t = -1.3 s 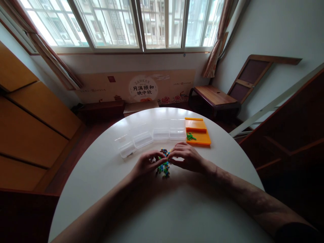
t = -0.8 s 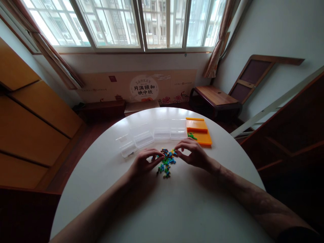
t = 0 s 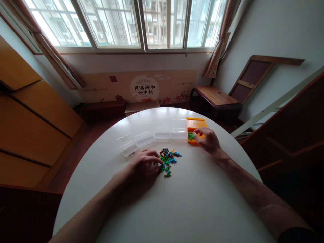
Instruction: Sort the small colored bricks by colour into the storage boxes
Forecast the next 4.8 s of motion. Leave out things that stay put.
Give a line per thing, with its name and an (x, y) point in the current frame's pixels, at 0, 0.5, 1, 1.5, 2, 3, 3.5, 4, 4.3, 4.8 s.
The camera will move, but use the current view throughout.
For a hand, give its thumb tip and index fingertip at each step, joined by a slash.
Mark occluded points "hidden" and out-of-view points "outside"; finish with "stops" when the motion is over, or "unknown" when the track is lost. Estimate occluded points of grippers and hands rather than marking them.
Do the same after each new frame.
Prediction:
small green brick: hidden hidden (163, 159) (164, 157) (170, 158) (176, 147) (194, 134) hidden hidden hidden
small green brick: hidden hidden hidden hidden hidden hidden hidden (160, 154) (163, 155) (170, 159)
left hand: (159, 168)/(163, 166) (161, 167)/(162, 165) (161, 162)/(162, 162) (163, 159)/(163, 158) (167, 161)/(168, 160) (162, 160)/(163, 161) (160, 164)/(160, 166) (160, 155)/(161, 156) (162, 156)/(162, 157) (169, 162)/(167, 162)
right hand: (194, 133)/(195, 135) (193, 133)/(194, 135) (193, 134)/(193, 136) (172, 160)/(171, 158) (172, 160)/(172, 159) (179, 148)/(180, 149) (195, 134)/(197, 135) (188, 138)/(188, 139) (175, 155)/(174, 155) (172, 160)/(172, 160)

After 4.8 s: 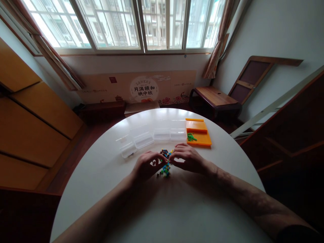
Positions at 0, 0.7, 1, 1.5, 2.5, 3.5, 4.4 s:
small green brick: (168, 161) (192, 136) hidden hidden hidden hidden hidden
small green brick: hidden hidden hidden hidden (159, 154) (169, 159) (190, 135)
left hand: (167, 164)/(166, 163) (156, 159)/(158, 159) (157, 159)/(159, 159) (156, 159)/(158, 160) (157, 154)/(157, 155) (167, 163)/(166, 162) (159, 160)/(160, 160)
right hand: (170, 162)/(170, 162) (193, 134)/(194, 136) (191, 135)/(193, 137) (190, 136)/(191, 139) (175, 153)/(176, 155) (171, 161)/(171, 162) (190, 135)/(191, 136)

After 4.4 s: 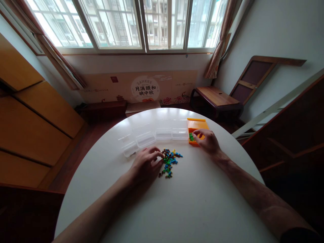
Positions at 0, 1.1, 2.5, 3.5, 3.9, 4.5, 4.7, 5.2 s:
small green brick: hidden (164, 155) (193, 134) hidden hidden hidden hidden hidden
small green brick: hidden hidden hidden (167, 157) (170, 159) (171, 160) (171, 159) (193, 135)
left hand: (162, 159)/(163, 159) (163, 155)/(162, 156) (164, 161)/(165, 160) (166, 159)/(166, 159) (170, 162)/(168, 163) (169, 163)/(168, 163) (169, 162)/(168, 163) (164, 159)/(166, 158)
right hand: (193, 134)/(194, 136) (173, 157)/(174, 156) (195, 135)/(194, 135) (174, 160)/(173, 159) (173, 161)/(172, 161) (174, 162)/(174, 162) (174, 161)/(174, 162) (195, 134)/(195, 135)

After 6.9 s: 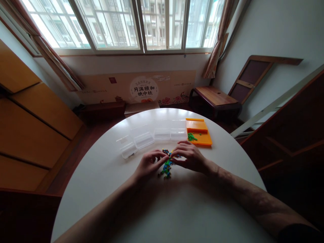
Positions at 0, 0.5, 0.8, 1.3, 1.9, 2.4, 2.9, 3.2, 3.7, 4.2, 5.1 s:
small green brick: (170, 157) (184, 139) (193, 136) hidden hidden hidden hidden hidden hidden hidden hidden
small green brick: hidden hidden hidden (163, 162) (170, 161) (170, 161) (193, 135) (193, 135) hidden hidden hidden
small green brick: hidden hidden hidden hidden hidden hidden hidden hidden (166, 166) (167, 160) (192, 135)
left hand: (169, 158)/(169, 159) (162, 163)/(161, 163) (163, 176)/(161, 171) (162, 163)/(161, 164) (169, 162)/(169, 163) (168, 162)/(169, 163) (165, 177)/(163, 171) (164, 174)/(167, 171) (164, 166)/(165, 167) (166, 160)/(166, 162) (164, 161)/(167, 159)
right hand: (171, 160)/(172, 159) (186, 140)/(185, 141) (194, 135)/(195, 136) (186, 141)/(184, 142) (171, 164)/(171, 162) (172, 162)/(172, 162) (194, 134)/(196, 134) (195, 134)/(195, 133) (192, 135)/(192, 136) (171, 164)/(170, 160) (194, 136)/(195, 137)

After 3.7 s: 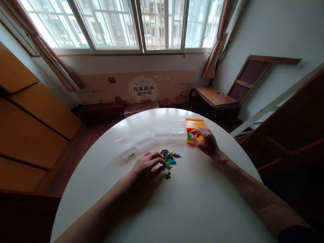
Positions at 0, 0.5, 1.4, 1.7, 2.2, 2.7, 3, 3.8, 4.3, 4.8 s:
small green brick: (166, 166) (167, 160) (192, 135) hidden hidden hidden hidden hidden hidden hidden
small green brick: hidden hidden hidden hidden hidden (168, 161) (169, 159) (192, 134) hidden hidden
left hand: (164, 166)/(165, 167) (166, 160)/(165, 162) (163, 161)/(167, 158) (163, 161)/(167, 160) (163, 160)/(163, 161) (166, 160)/(166, 161) (167, 161)/(167, 161) (165, 160)/(166, 158) (162, 159)/(164, 159) (162, 158)/(163, 160)
right hand: (192, 135)/(192, 136) (171, 164)/(170, 160) (193, 136)/(194, 137) (192, 136)/(193, 138) (190, 137)/(190, 139) (169, 165)/(171, 161) (170, 162)/(170, 160) (195, 135)/(194, 135) (192, 136)/(192, 138) (191, 137)/(190, 139)

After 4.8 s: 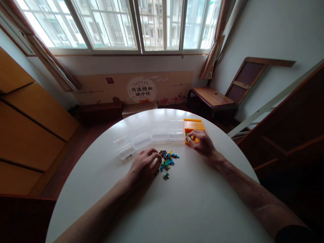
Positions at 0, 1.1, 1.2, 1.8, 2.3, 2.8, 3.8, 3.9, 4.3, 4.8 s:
small green brick: hidden hidden hidden hidden (163, 159) (168, 162) (179, 146) (186, 139) (192, 135) hidden
left hand: (159, 159)/(161, 161) (160, 160)/(161, 162) (160, 160)/(161, 162) (160, 157)/(161, 156) (162, 160)/(162, 159) (169, 166)/(166, 165) (163, 162)/(162, 161) (161, 161)/(161, 160) (162, 165)/(166, 163) (167, 166)/(167, 166)
right hand: (188, 138)/(188, 140) (186, 139)/(186, 142) (186, 139)/(186, 141) (184, 144)/(184, 146) (175, 161)/(173, 162) (171, 166)/(171, 162) (181, 146)/(182, 148) (188, 139)/(188, 140) (194, 134)/(195, 135) (191, 134)/(192, 136)

